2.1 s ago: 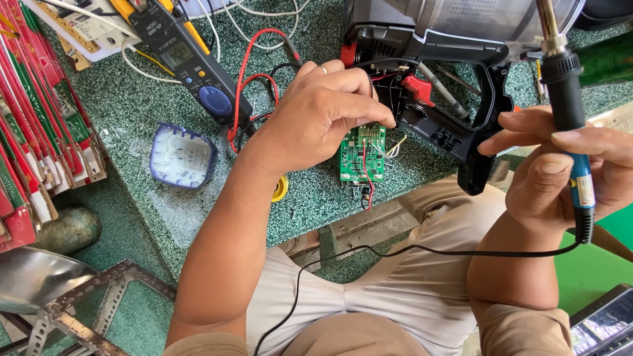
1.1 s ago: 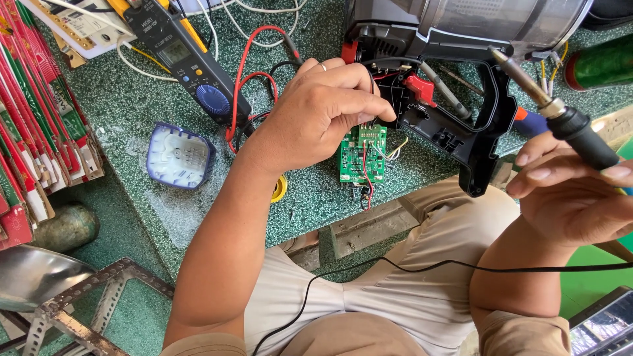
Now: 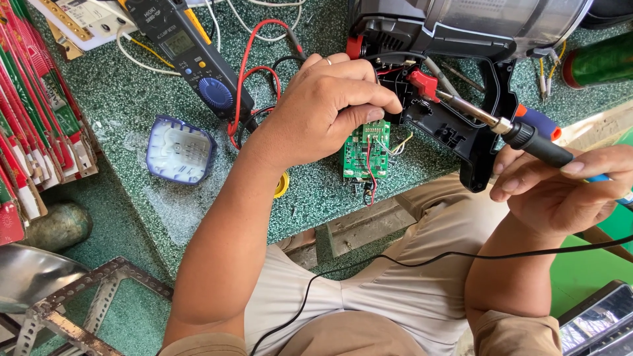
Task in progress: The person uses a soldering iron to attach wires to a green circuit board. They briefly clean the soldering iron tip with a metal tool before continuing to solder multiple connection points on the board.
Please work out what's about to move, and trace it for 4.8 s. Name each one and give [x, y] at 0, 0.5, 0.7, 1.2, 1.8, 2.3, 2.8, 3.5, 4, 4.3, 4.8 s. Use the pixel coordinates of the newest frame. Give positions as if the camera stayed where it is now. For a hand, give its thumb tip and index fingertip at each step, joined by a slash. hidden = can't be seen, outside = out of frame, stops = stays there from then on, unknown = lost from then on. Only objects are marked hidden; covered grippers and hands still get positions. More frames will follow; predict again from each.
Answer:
blue and black soldering iron: [534, 143] [513, 143] [512, 144] [521, 144] [520, 143] [518, 143] [533, 149] [500, 143] [499, 145] [488, 136] [478, 136]
left hand: [384, 108]/[397, 111] [386, 108]/[395, 113] [392, 111]/[388, 118] [392, 112]/[396, 104] [392, 107]/[388, 95] [400, 113]/[388, 104] [402, 111]/[387, 106] [397, 106]/[391, 107] stops
right hand: [607, 193]/[571, 175] [579, 167]/[559, 152] [580, 169]/[558, 154] [590, 172]/[565, 153] [590, 172]/[569, 156] [585, 173]/[566, 157] [607, 180]/[575, 160] [571, 162]/[543, 148] [596, 169]/[546, 140] [558, 147]/[536, 132] [545, 146]/[524, 129]

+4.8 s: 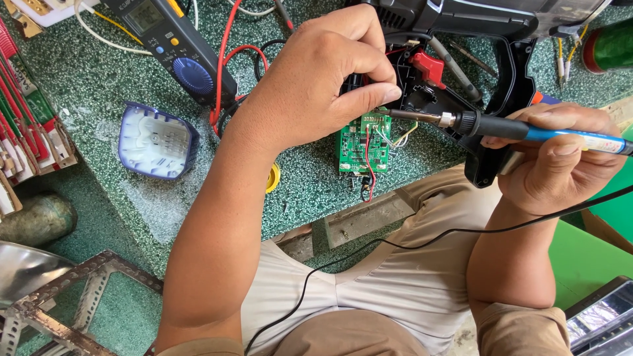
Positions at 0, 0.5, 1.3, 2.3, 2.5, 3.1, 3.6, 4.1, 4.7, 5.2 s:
right hand: [566, 138]/[539, 118] [562, 136]/[536, 119] [560, 138]/[537, 120] [549, 135]/[529, 125] [546, 135]/[533, 126] [541, 139]/[527, 128] [541, 141]/[534, 129] [537, 137]/[526, 127] [539, 142]/[527, 127] [532, 138]/[522, 126]

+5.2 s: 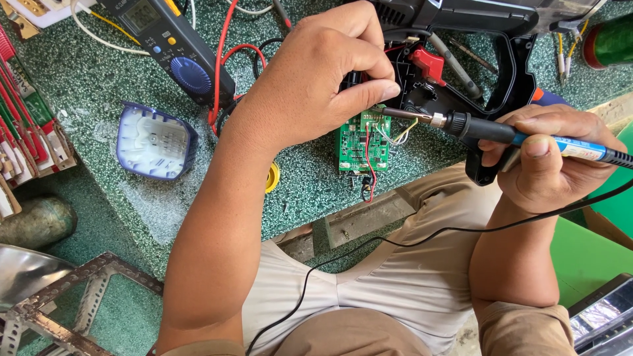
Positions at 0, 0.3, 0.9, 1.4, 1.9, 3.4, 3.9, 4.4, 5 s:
right hand: [532, 135]/[522, 123] [530, 139]/[522, 127] [527, 138]/[520, 126] [522, 138]/[518, 122] [527, 133]/[517, 121] [520, 131]/[516, 120] [514, 135]/[510, 121] [512, 136]/[508, 125] [505, 138]/[510, 121]

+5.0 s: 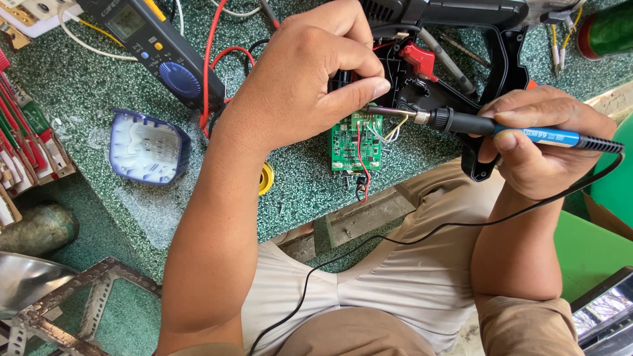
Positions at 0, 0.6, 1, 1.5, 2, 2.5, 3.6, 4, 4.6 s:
blue and black soldering iron: [461, 123] [464, 122] [467, 121] [469, 122] [471, 122] [470, 122] [500, 129] [523, 122] [514, 124]
right hand: [499, 133]/[503, 115] [510, 126]/[505, 112] [514, 127]/[509, 113] [512, 125]/[510, 115] [516, 123]/[513, 115] [513, 127]/[513, 116] [556, 125]/[556, 122] [579, 119]/[571, 121] [574, 116]/[567, 124]

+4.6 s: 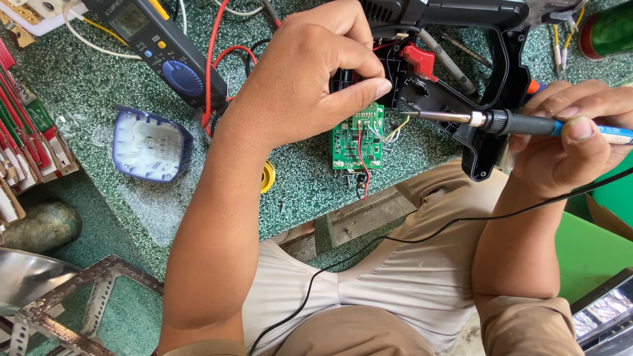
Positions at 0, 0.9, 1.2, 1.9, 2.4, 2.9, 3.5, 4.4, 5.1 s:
blue and black soldering iron: [516, 124] [541, 119] [542, 116] [488, 213] [405, 241] [388, 224] [374, 259] [281, 303] [289, 285]
orange and blue screwdriver: [532, 87] [532, 87] [532, 87] [532, 87] [532, 87] [532, 87] [532, 87] [532, 87] [603, 155]
left hand: [390, 85]/[382, 87] outside/[299, 35] outside/[281, 16] outside/[54, 201] [159, 349]/outside [204, 321]/[177, 320] [293, 312]/[304, 289] [279, 328]/[311, 305] [284, 307]/[303, 289]
right hand: [577, 116]/[570, 124] [599, 117]/[589, 120] [615, 129]/[592, 122] [522, 259]/[526, 233] [444, 255]/[438, 247] [414, 232]/[414, 235] [407, 290]/[401, 267] [523, 106]/[556, 75] [602, 176]/[612, 153]

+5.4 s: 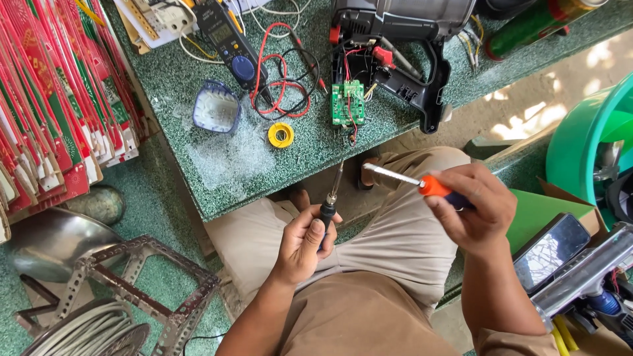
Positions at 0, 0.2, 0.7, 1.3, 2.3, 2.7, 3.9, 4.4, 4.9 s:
blue and black soldering iron: [326, 215] [327, 224] [330, 234] [327, 231] [327, 233] [326, 233] [322, 234] [321, 237] [320, 240]
orange and blue screwdriver: [431, 186] [409, 197] [420, 184] [425, 195] [423, 199] [424, 210] [417, 213] stops
left hand: [320, 224]/[339, 221] [321, 234]/[342, 232] [321, 242]/[345, 240] [320, 242]/[339, 235] [325, 245]/[328, 228] [327, 246]/[327, 229] [328, 247]/[321, 230] [330, 249]/[319, 233] [328, 251]/[318, 236]
right hand: [428, 196]/[437, 178] [410, 206]/[417, 184] [421, 195]/[430, 174] [425, 205]/[435, 182] [422, 211]/[434, 191] [423, 217]/[436, 198] [419, 221]/[428, 199] [415, 224]/[423, 203] [413, 222]/[424, 204]

